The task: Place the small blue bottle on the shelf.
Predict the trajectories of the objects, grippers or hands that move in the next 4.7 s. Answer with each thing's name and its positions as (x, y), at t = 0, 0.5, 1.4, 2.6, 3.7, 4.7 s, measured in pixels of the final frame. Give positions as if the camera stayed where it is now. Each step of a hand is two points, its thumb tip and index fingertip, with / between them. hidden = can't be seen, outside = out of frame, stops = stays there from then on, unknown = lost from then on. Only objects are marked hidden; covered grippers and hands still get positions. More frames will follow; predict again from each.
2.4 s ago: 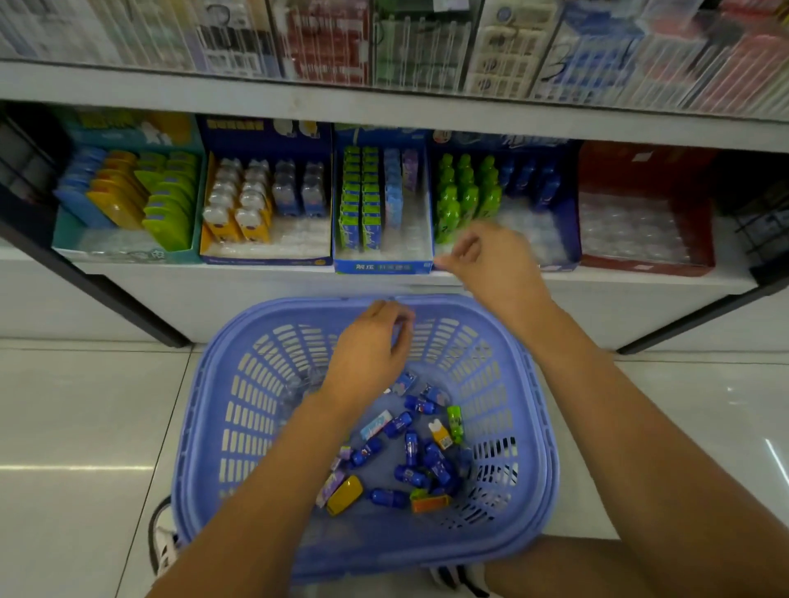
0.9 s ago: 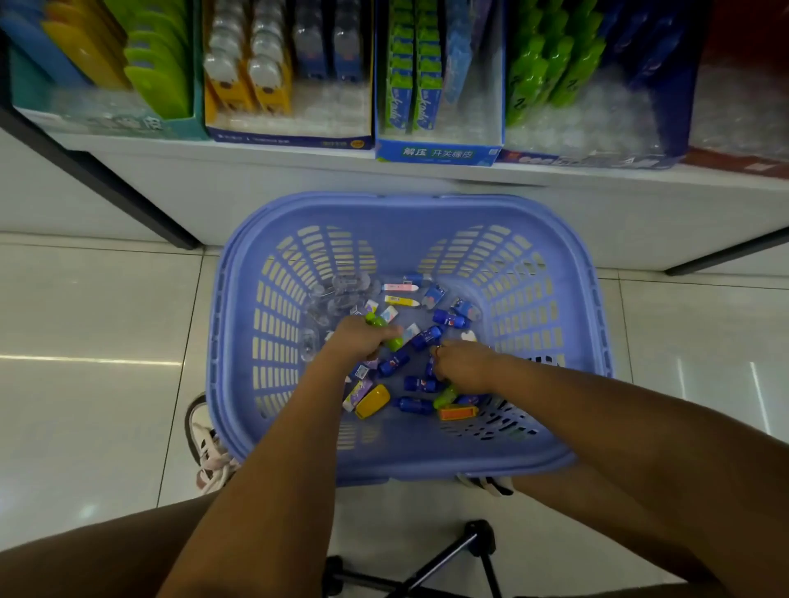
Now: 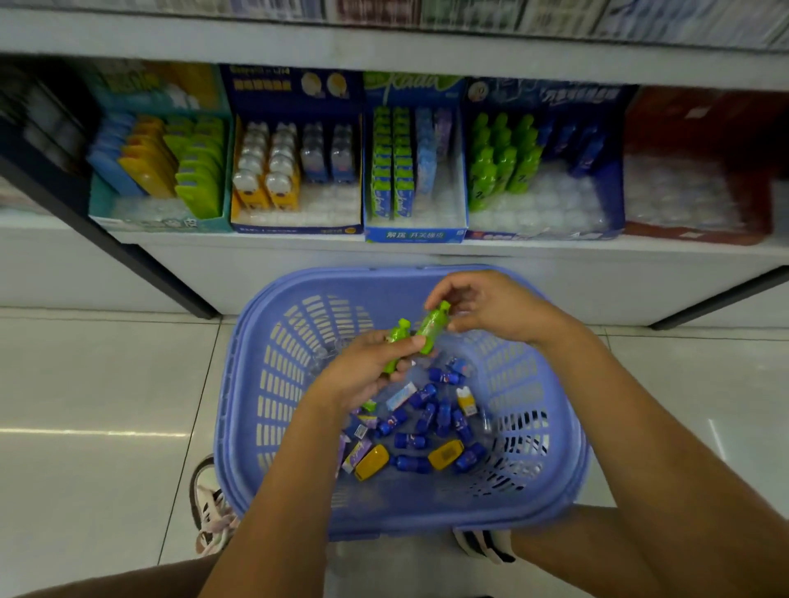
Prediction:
small green bottle: (433, 327) (477, 229) (507, 187) stops
small green bottle: (396, 343) (433, 247) (464, 220) (528, 189) stops
small blue bottle: (445, 376) (445, 376) (445, 376) (445, 376) (444, 356) (561, 141)
small blue bottle: (423, 396) (423, 396) (423, 396) (423, 396) (430, 385) (509, 229)
left hand: (427, 341)/(427, 345) (472, 252)/(449, 240) (459, 222)/(480, 225) (511, 262)/(507, 212) (428, 391)/(420, 383) (506, 237)/(506, 232)
right hand: (448, 332)/(428, 309) (488, 221)/(490, 207) (507, 185)/(505, 166) (528, 183)/(536, 167) (453, 368)/(456, 363) (559, 150)/(556, 130)

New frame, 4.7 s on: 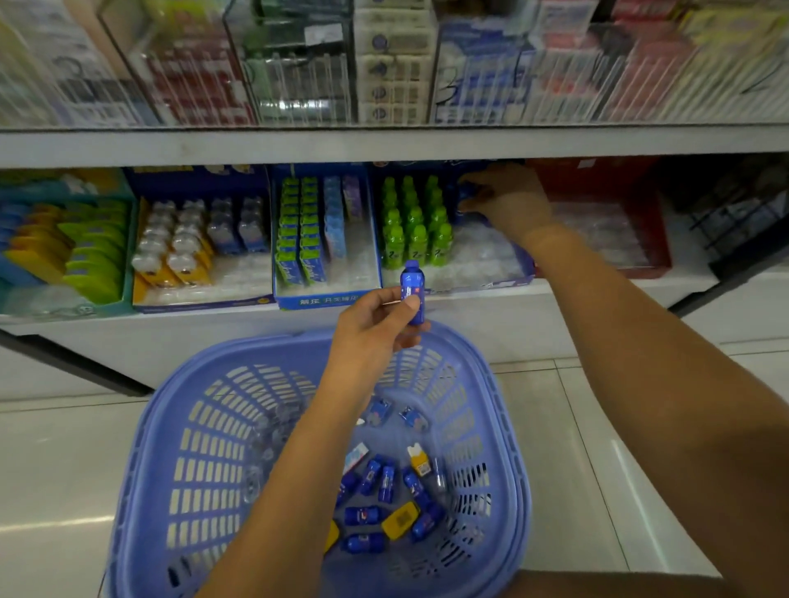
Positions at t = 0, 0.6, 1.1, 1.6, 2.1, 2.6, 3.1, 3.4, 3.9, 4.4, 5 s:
small blue bottle: (413, 291) (426, 277) (472, 217) (487, 200) (476, 205) (476, 205) (476, 205) (476, 205) hidden hidden hidden
small blue bottle: (417, 486) (417, 486) (417, 486) (417, 486) (417, 486) (407, 476) (391, 435) (419, 364) (476, 219) (461, 224) hidden
small blue bottle: (371, 476) (371, 476) (371, 476) (371, 476) (371, 476) (371, 476) (372, 461) (380, 388) (407, 299) (416, 290) (441, 272)
left hand: (412, 298)/(414, 292) (429, 298)/(420, 274) (458, 283)/(437, 254) (450, 311)/(443, 264) (390, 388)/(393, 379) (356, 483)/(358, 463) (372, 474)/(363, 469) (390, 408)/(381, 403) (415, 313)/(414, 307) (411, 303)/(418, 291) (436, 282)/(436, 270)
right hand: (465, 206)/(462, 187) (457, 208)/(461, 214) (480, 211)/(487, 195) (474, 203)/(475, 184) (425, 300)/(442, 297) (421, 484)/(421, 494) (393, 447)/(399, 434) (417, 376)/(414, 348) (476, 209)/(481, 201) (455, 215)/(463, 209) (436, 237)/(436, 236)

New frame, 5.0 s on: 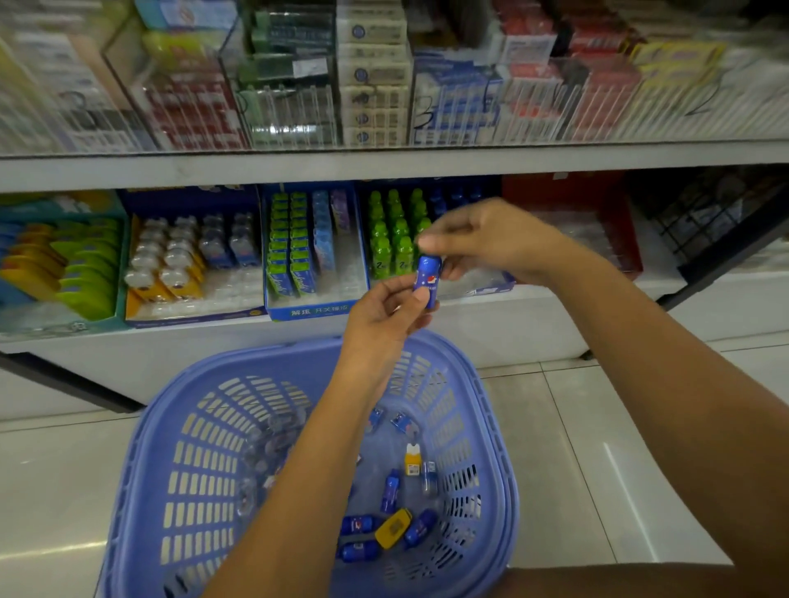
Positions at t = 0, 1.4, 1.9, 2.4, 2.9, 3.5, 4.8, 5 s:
small blue bottle: (427, 280) (464, 233) stops
small blue bottle: (419, 528) (419, 528) (413, 530) (388, 489) (414, 359) (502, 224) hidden hidden
small blue bottle: (360, 524) (360, 524) (355, 509) (351, 493) (360, 416) (438, 330) (451, 251) (451, 243)
left hand: (421, 289)/(421, 278) (357, 475)/(364, 469) (361, 519)/(361, 510) (359, 471)/(349, 484) (397, 371)/(401, 397) (444, 303)/(457, 299) (438, 285)/(436, 267) (435, 320)/(422, 276)
right hand: (421, 247)/(420, 246) (403, 445)/(408, 431) (427, 523)/(424, 517) (403, 500)/(411, 486) (421, 380)/(399, 356) (505, 219)/(510, 202) (451, 233)/(453, 217) (447, 232)/(455, 217)

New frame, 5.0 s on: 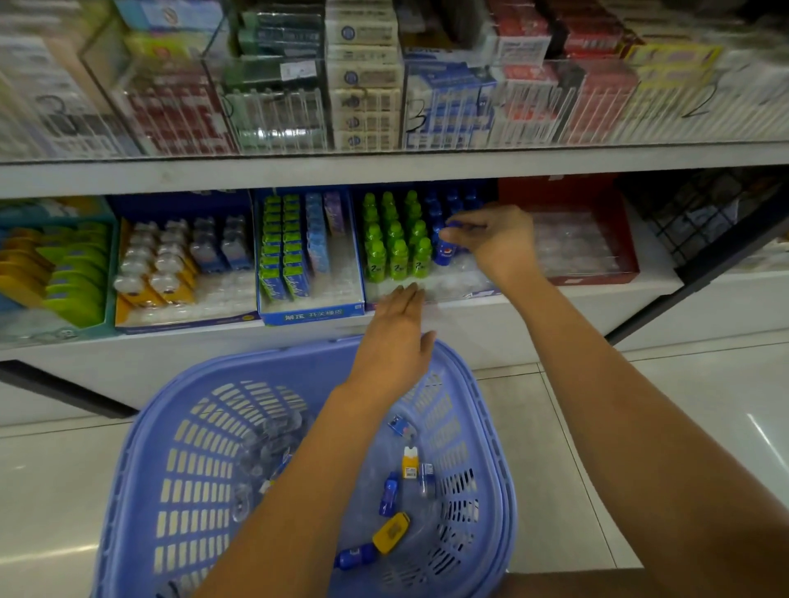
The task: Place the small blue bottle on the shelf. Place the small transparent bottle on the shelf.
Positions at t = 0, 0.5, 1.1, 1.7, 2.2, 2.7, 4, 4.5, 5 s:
small transparent bottle with blue label: (397, 427) (397, 427) (397, 427) (397, 427) (398, 426) (394, 430) (238, 262) stops
small transparent bottle with blue label: hidden hidden hidden (351, 461) (345, 445) (319, 433) (196, 339) (229, 250) (226, 261)
left hand: (431, 324)/(417, 279) (429, 326)/(419, 278) (325, 501)/(339, 472) (346, 479)/(348, 451) (339, 449)/(336, 451) (316, 423)/(319, 428) (171, 353)/(176, 338) (220, 327)/(201, 296) (226, 340)/(206, 304)
right hand: (442, 234)/(450, 219) (437, 249)/(446, 233) (392, 478)/(406, 472) (407, 465)/(415, 446) (403, 438)/(412, 417) (384, 440)/(404, 427) (218, 266)/(224, 244) (202, 248)/(203, 234) (195, 256)/(198, 243)

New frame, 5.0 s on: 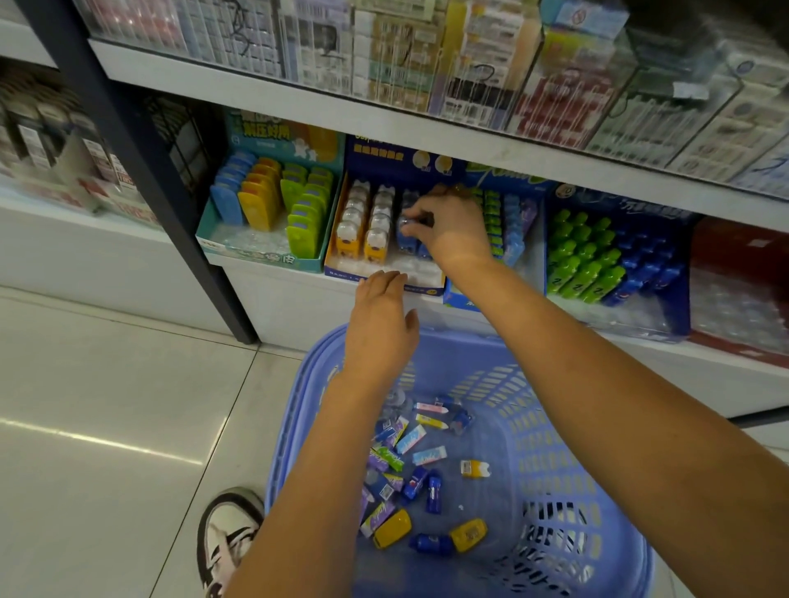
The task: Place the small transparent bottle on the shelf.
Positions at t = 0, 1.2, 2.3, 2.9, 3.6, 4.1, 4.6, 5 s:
small transparent bottle with blue label: (460, 419) (457, 404) (476, 386) (407, 236) (403, 248) stops
small transparent bottle with blue label: hidden hidden (403, 387) (368, 315) (375, 318) (417, 285) (435, 249) (431, 251)
left hand: (411, 306)/(398, 268) (394, 421)/(399, 419) (406, 390)/(403, 399) (374, 317)/(374, 317) (397, 316)/(392, 326) (439, 293)/(424, 281) (420, 313)/(410, 270) (418, 313)/(410, 269)
right hand: (403, 223)/(404, 212) (454, 408)/(454, 391) (469, 384)/(475, 379) (412, 242)/(414, 221) (411, 261)/(409, 224) (417, 288)/(412, 267) (438, 250)/(442, 235) (430, 252)/(431, 235)

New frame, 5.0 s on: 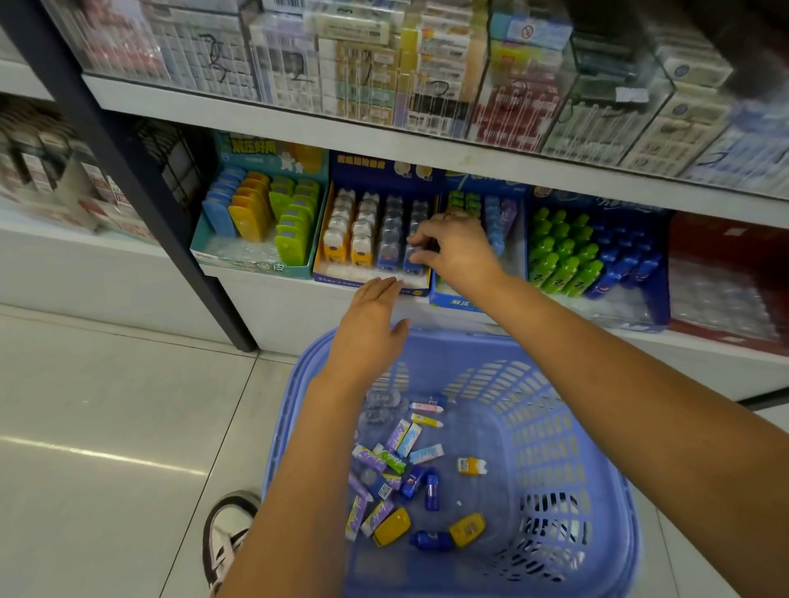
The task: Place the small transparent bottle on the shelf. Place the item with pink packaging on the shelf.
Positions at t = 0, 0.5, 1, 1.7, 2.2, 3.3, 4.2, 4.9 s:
light blue and pink pack: (427, 454) (427, 454) (424, 457) (493, 376) (501, 254) (496, 263) stops
light blue and pink pack: (408, 440) (408, 440) (411, 436) (444, 407) (454, 339) (493, 273) stops
left hand: (405, 313)/(396, 272) (391, 401)/(397, 410) (404, 433)/(403, 425) (450, 411)/(440, 411) (474, 341)/(481, 336) (477, 324)/(469, 285) (401, 419)/(405, 420) (401, 434)/(385, 434)
right hand: (414, 254)/(414, 238) (424, 382)/(426, 374) (431, 446)/(425, 438) (492, 374)/(502, 364) (505, 248)/(512, 240) (502, 262)/(509, 252) (451, 382)/(451, 376) (420, 426)/(429, 422)

